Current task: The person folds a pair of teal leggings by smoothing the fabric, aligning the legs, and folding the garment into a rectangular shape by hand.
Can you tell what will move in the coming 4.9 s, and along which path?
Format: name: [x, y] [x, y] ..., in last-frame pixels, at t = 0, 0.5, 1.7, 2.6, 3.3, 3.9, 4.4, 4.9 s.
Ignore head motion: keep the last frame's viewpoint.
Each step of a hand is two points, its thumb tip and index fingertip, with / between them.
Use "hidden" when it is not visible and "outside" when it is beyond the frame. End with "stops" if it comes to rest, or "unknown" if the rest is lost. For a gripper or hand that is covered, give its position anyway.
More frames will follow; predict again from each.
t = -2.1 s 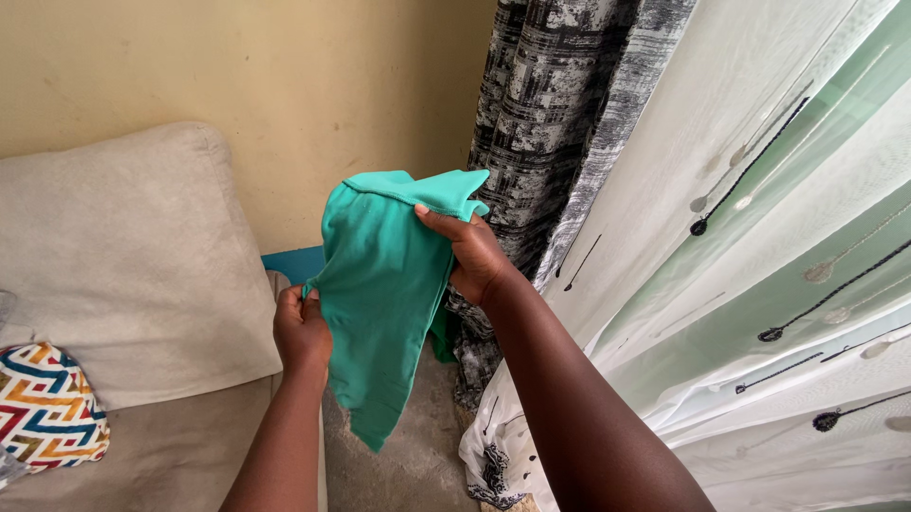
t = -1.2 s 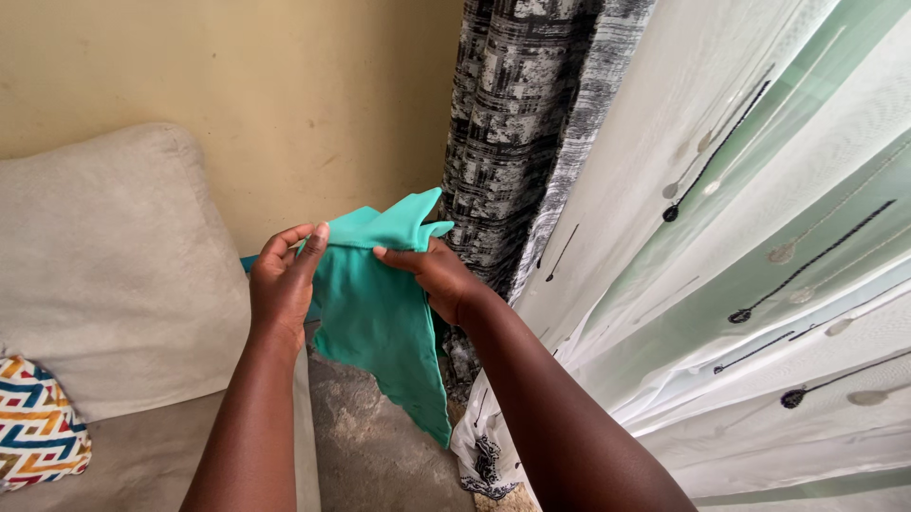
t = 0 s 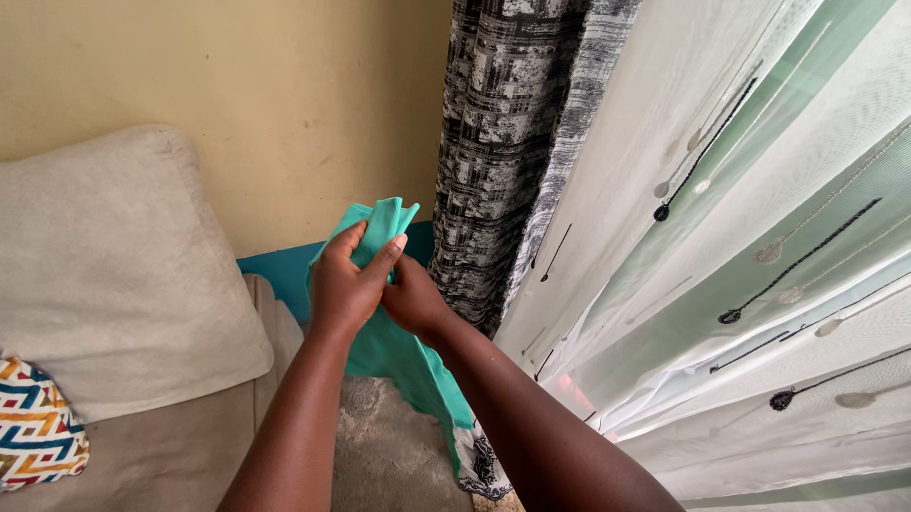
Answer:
teal leggings: [390, 341] [397, 344] [402, 341] [398, 323] [399, 330] [397, 341] [399, 342] [401, 349]
left hand: [403, 239]/[369, 223] [406, 235]/[377, 204] [383, 240]/[389, 213] [380, 237]/[377, 197] [395, 258]/[381, 251] [392, 258]/[379, 255] [380, 276]/[368, 268] [386, 284]/[373, 280]
right hand: [370, 279]/[365, 261] [371, 280]/[362, 266] [394, 257]/[373, 244] [404, 245]/[382, 244] [421, 246]/[394, 277] [389, 283]/[384, 283] [394, 288]/[387, 289] [397, 293]/[390, 292]

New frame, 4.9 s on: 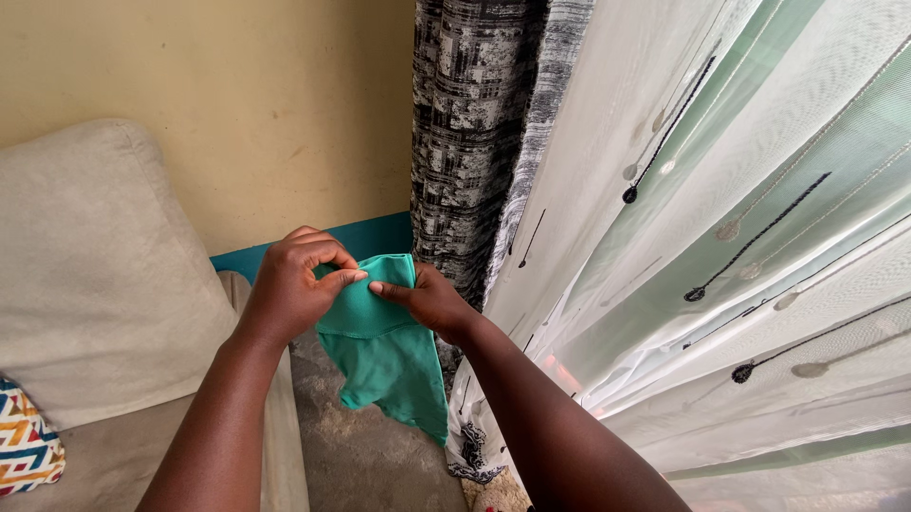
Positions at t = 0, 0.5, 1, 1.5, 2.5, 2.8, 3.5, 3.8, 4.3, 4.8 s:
teal leggings: [382, 341] [385, 350] [383, 350] [373, 341] [371, 333] [374, 336] [373, 337] [370, 334] [346, 339] [338, 392]
left hand: [363, 276]/[350, 273] [374, 274]/[365, 265] [381, 277]/[376, 263] [360, 255]/[358, 252] [358, 251]/[358, 246] [359, 252]/[357, 250] [332, 306]/[316, 302] [316, 296]/[306, 295] [297, 278]/[296, 276] [296, 370]/[312, 371]
right hand: [375, 285]/[370, 284] [368, 293]/[364, 294] [367, 296]/[362, 293] [370, 267]/[358, 260] [382, 249]/[363, 265] [371, 256]/[361, 276] [381, 277]/[370, 272] [384, 278]/[374, 276] [373, 321]/[368, 321] [351, 379]/[350, 385]

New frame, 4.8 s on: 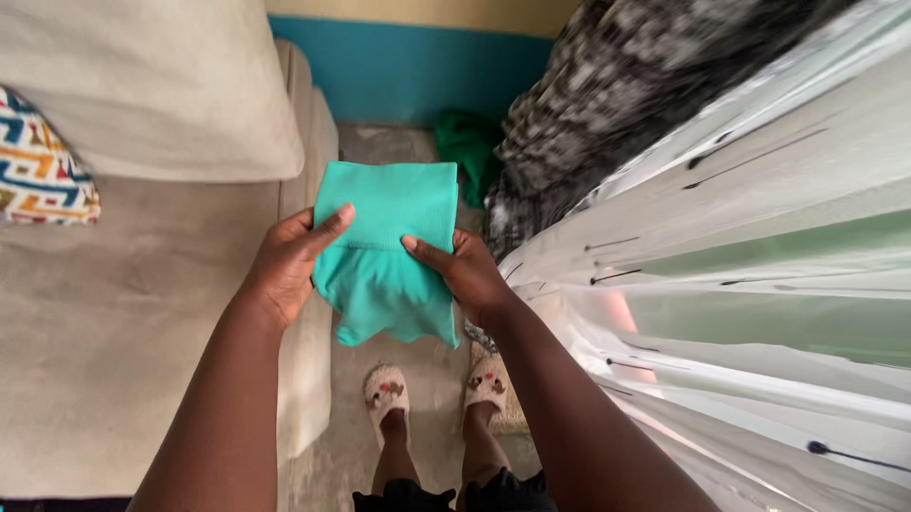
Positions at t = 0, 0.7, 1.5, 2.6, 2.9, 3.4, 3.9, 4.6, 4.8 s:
teal leggings: [387, 250] [377, 301] [346, 233] [453, 213] [461, 205] [459, 188] [464, 193] [445, 225] [443, 226]
left hand: [345, 209]/[361, 213] [347, 286]/[356, 291] [297, 177]/[312, 183] [408, 93]/[421, 111] [398, 66]/[430, 89] [403, 99]/[418, 111] [412, 82]/[433, 93] [381, 101]/[401, 119] [378, 98]/[396, 116]
right hand: [407, 243]/[401, 246] [399, 283]/[400, 291] [382, 238]/[378, 240] [507, 215]/[509, 183] [525, 172]/[492, 174] [539, 113]/[510, 130] [554, 113]/[519, 133] [529, 167]/[509, 173] [512, 190]/[493, 187]

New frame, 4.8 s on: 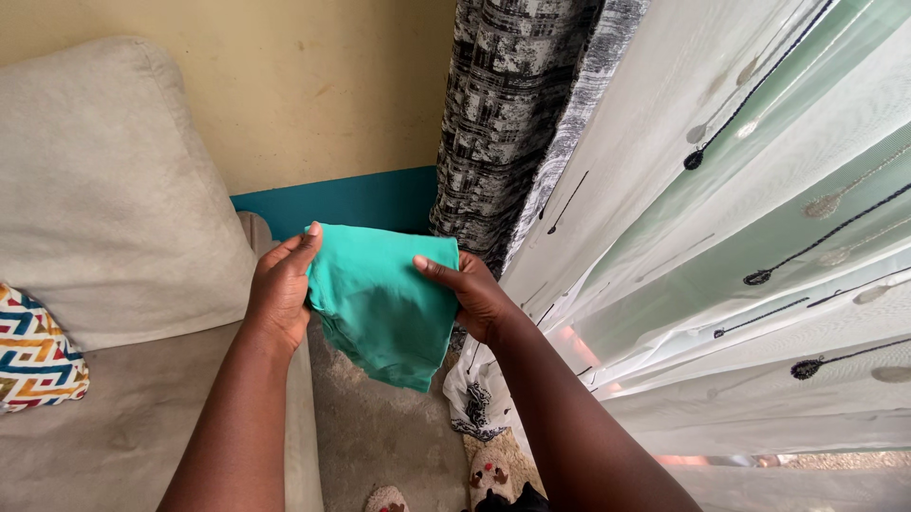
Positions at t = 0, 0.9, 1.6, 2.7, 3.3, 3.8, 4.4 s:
teal leggings: [383, 299] [394, 275] [378, 272] [373, 266] [395, 293] [370, 259] [389, 286]
left hand: [317, 226]/[333, 235] [342, 247]/[336, 261] [319, 229]/[326, 247] [316, 201]/[325, 209] [342, 245]/[357, 250] [330, 190]/[345, 198] [354, 248]/[363, 249]
right hand: [421, 260]/[415, 264] [417, 229]/[411, 236] [411, 213]/[408, 215] [411, 248]/[415, 261] [419, 217]/[408, 232] [407, 240]/[396, 249] [412, 209]/[392, 223]

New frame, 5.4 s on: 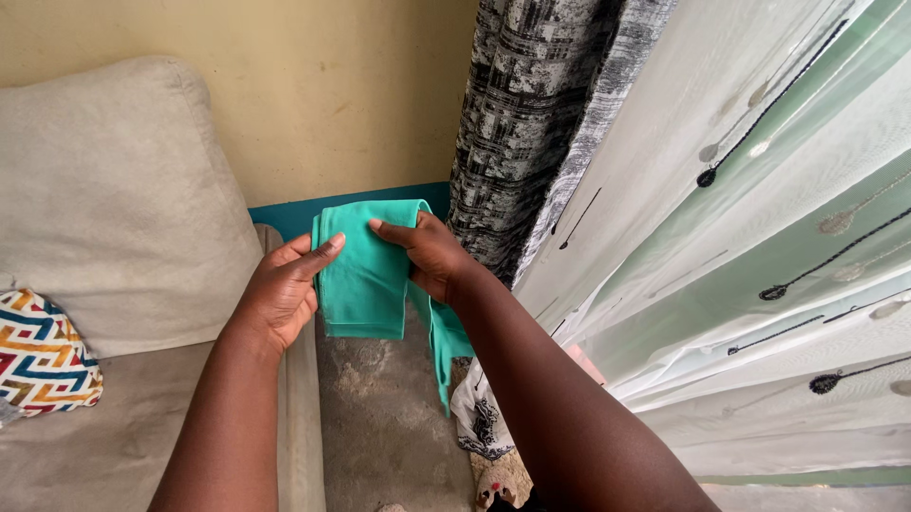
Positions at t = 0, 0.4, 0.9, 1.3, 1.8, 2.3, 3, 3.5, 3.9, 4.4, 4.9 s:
teal leggings: [370, 276] [388, 262] [387, 282] [392, 298] [397, 319] [382, 316] [383, 309] [385, 300] [390, 308] stops
left hand: [338, 235]/[350, 233] [362, 249]/[328, 245] [367, 254]/[341, 253] [365, 260]/[347, 270] [367, 255]/[367, 256] [356, 240]/[359, 244] [357, 241]/[357, 246] [366, 253]/[368, 256] [363, 251]/[360, 255] [366, 256]/[361, 259] [356, 255]/[353, 258]
right hand: [374, 221]/[367, 225] [401, 223]/[394, 217] [405, 227]/[393, 232] [411, 239]/[394, 243] [406, 298]/[396, 274] [388, 286]/[376, 293] [390, 283]/[381, 286] [405, 277]/[392, 280] [407, 286]/[390, 283] [414, 283]/[384, 290] [386, 285]/[379, 284]

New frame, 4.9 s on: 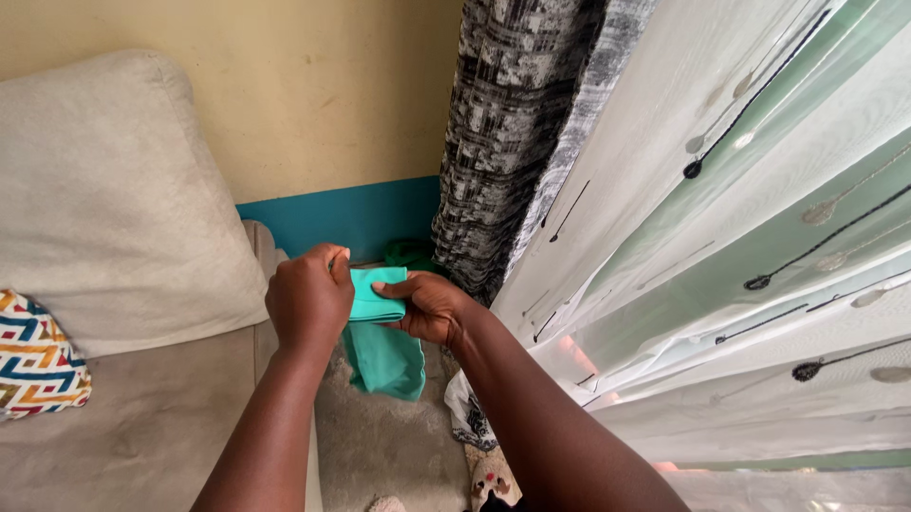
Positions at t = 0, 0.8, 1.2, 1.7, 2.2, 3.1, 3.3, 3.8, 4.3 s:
teal leggings: [379, 313] [380, 293] [380, 294] [369, 268] [390, 266] [400, 295] [408, 300] [393, 269] [379, 262]
left hand: [344, 253]/[342, 256] [351, 269]/[365, 240] [338, 239]/[361, 228] [329, 199]/[349, 186] [328, 246]/[346, 203] [384, 233]/[378, 238] [385, 243]/[377, 244] [372, 228]/[365, 227] [352, 196]/[363, 196]
right hand: [376, 283]/[369, 282] [380, 253]/[375, 255] [443, 186]/[419, 206] [370, 291]/[374, 281] [397, 210]/[385, 206] [404, 234]/[393, 223] [404, 237]/[390, 227] [392, 231]/[378, 214] [378, 200]/[363, 192]

